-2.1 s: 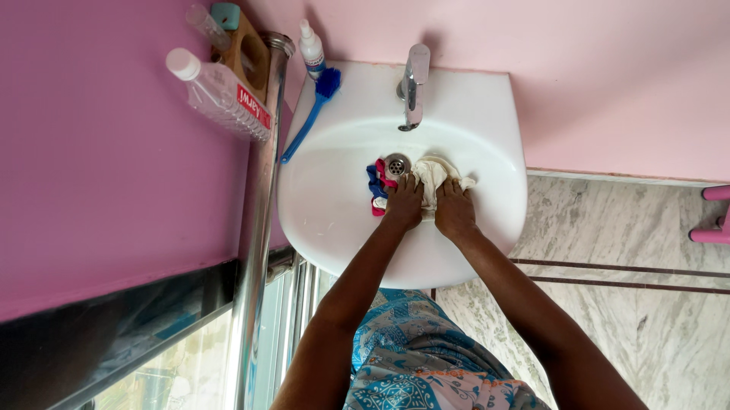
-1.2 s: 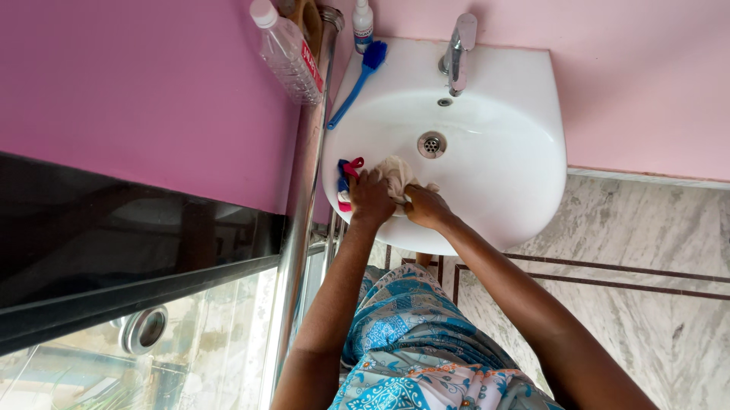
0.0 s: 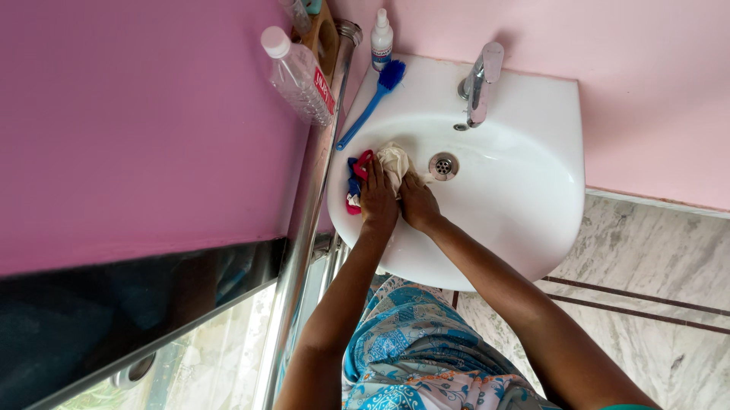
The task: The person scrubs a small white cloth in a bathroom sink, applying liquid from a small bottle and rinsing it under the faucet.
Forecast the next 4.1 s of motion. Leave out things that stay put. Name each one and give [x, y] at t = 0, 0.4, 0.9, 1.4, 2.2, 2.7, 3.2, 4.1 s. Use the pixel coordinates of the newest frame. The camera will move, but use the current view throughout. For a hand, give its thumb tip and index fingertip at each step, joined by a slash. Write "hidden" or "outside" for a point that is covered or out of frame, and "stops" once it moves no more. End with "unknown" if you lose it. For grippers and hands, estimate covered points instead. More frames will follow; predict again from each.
white cloth with red and blue trim: [386, 169] [394, 157] [416, 159] [437, 174] [445, 206] [464, 221] [492, 210] [465, 187]
left hand: [391, 193]/[382, 166] [393, 179]/[387, 151] [411, 181]/[407, 154] [428, 198]/[429, 172] [440, 227]/[431, 214] [462, 248]/[450, 229] [485, 240]/[480, 210] [458, 215]/[455, 184]
right hand: [401, 202]/[401, 180] [414, 180]/[408, 157] [436, 185]/[432, 160] [455, 202]/[455, 177] [461, 232]/[463, 223] [481, 249]/[482, 231] [513, 238]/[513, 209] [482, 215]/[481, 192]

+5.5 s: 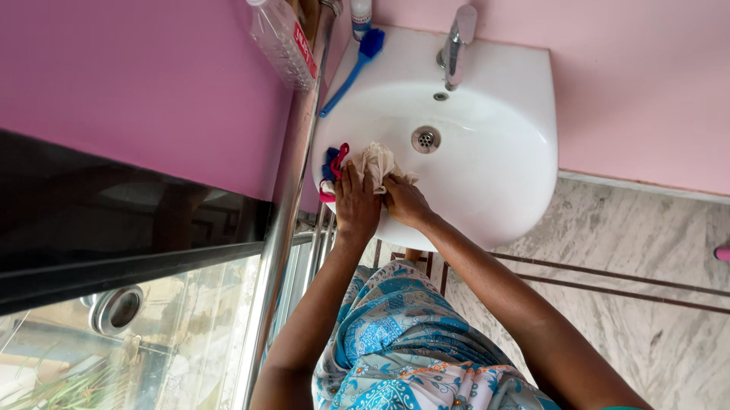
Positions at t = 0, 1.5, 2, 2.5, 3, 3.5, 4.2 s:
white cloth with red and blue trim: [367, 167] [427, 158] [415, 177] [407, 180] [442, 199] [493, 188] [487, 110]
left hand: [380, 195]/[363, 167] [422, 191]/[421, 167] [413, 205]/[408, 182] [405, 210]/[399, 185] [436, 234]/[431, 201] [480, 220]/[496, 191] [477, 148]/[497, 113]
right hand: [387, 197]/[381, 181] [444, 190]/[438, 172] [433, 205]/[428, 192] [416, 210]/[422, 196] [442, 231]/[454, 212] [498, 219]/[513, 192] [500, 149]/[505, 123]

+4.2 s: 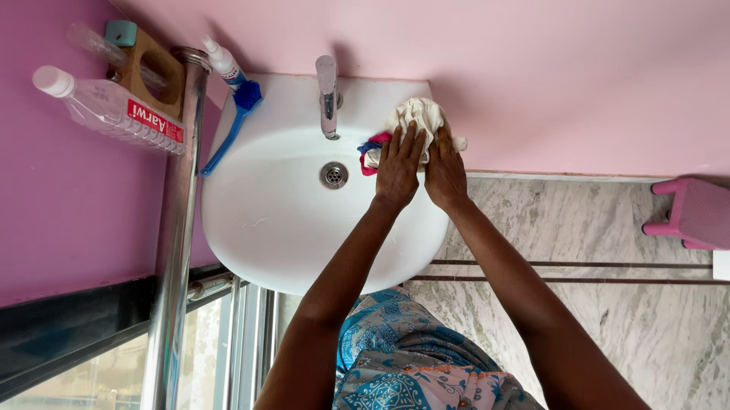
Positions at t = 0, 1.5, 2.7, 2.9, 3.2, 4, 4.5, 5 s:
white cloth with red and blue trim: [413, 128] [382, 94] [326, 114] [320, 112] [316, 101] [311, 100] [307, 145] [319, 53]
left hand: [410, 165]/[421, 131] [391, 128]/[382, 95] [330, 141]/[324, 112] [325, 135]/[318, 104] [319, 121]/[317, 94] [318, 121]/[314, 92] [313, 151]/[312, 131] [308, 89]/[308, 49]
right hand: [433, 163]/[433, 137] [396, 125]/[399, 99] [343, 144]/[345, 116] [332, 150]/[335, 126] [321, 159]/[322, 124] [328, 153]/[323, 128] [337, 173]/[329, 159] [345, 95]/[342, 69]

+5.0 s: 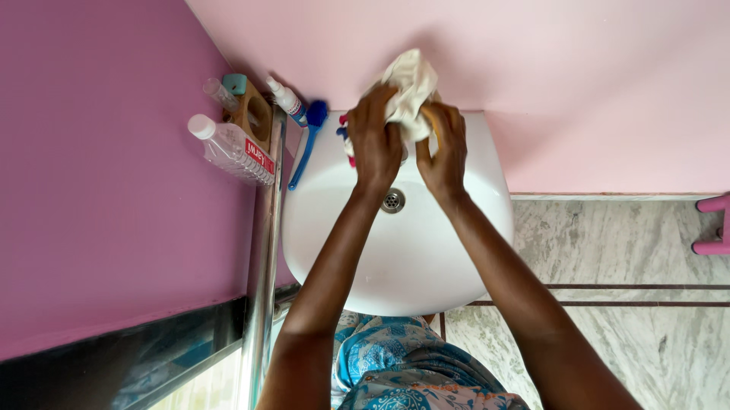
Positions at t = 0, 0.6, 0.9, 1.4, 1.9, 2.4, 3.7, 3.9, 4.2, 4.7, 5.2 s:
white cloth with red and blue trim: [401, 97] [410, 101] [409, 109] [410, 127] [410, 145] [407, 150] [412, 135] [408, 139] [411, 156] [399, 191] [380, 222]
left hand: [388, 127]/[393, 94] [409, 119]/[415, 97] [408, 131]/[415, 108] [408, 151]/[417, 129] [409, 174]/[418, 150] [410, 182]/[405, 143] [411, 159]/[386, 128] [405, 166]/[385, 131] [400, 179]/[388, 142] [355, 169]/[334, 144] [346, 156]/[339, 142]
right hand: [423, 133]/[424, 110] [415, 125]/[420, 105] [414, 133]/[420, 115] [411, 152]/[417, 134] [415, 167]/[418, 151] [422, 170]/[416, 158] [405, 150]/[417, 141] [403, 157]/[415, 145] [404, 171]/[417, 159] [397, 199]/[417, 182] [388, 230]/[385, 199]

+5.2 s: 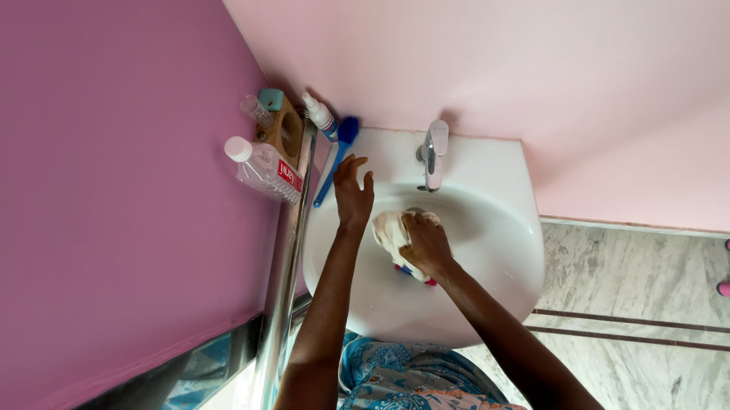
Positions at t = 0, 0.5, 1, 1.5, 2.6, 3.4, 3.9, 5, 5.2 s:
white cloth with red and blue trim: [399, 239] [416, 244] stops
blue scrub brush: [336, 159] [349, 138] [348, 147] [365, 160] [394, 141] [391, 143] [377, 173] [281, 245] [281, 244]
small white spray bottle: [321, 116] [323, 110] [327, 109] [355, 111] [357, 118] [349, 134] stops
left hand: [369, 172]/[363, 158] [342, 117]/[307, 98] [335, 107]/[320, 95] [363, 111]/[352, 96] [370, 121]/[357, 102] [398, 177]/[363, 148] [371, 206]/[351, 184] [303, 280]/[288, 256] [302, 277]/[288, 254]
right hand: [404, 247]/[404, 217] [356, 135]/[350, 111] [360, 146]/[346, 124] [385, 136]/[373, 119] [418, 145]/[418, 121] [424, 146]/[419, 124] [406, 153]/[391, 144] [310, 200]/[286, 196] [311, 197]/[290, 193]

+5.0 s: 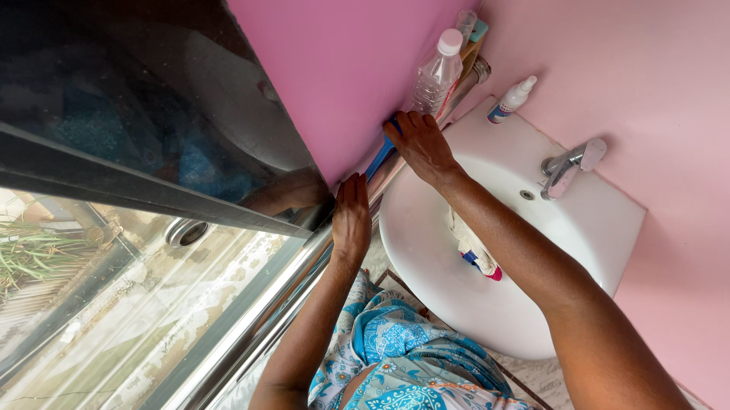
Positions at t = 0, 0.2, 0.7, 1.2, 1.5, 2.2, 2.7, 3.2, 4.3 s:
white cloth with red and blue trim: [472, 245] [472, 245] [472, 245] [472, 245] [472, 245] [458, 222] [487, 149] [472, 193] [483, 199]
blue scrub brush: [379, 156] [379, 156] [373, 160] [381, 159] [391, 140] stops
left hand: [357, 204]/[359, 175] [357, 201]/[360, 174] [374, 212]/[381, 188] [393, 216]/[395, 198] [415, 220]/[419, 204] [442, 235]/[444, 201] [463, 161]/[468, 140] [472, 164]/[481, 143] [487, 136]/[486, 110]
right hand: [407, 141]/[392, 124] [409, 139]/[396, 124] [410, 142]/[396, 125] [417, 147]/[400, 125] [440, 178]/[437, 159] [462, 228]/[469, 222] [493, 170]/[508, 143] [493, 157]/[501, 140] [496, 135]/[503, 120]

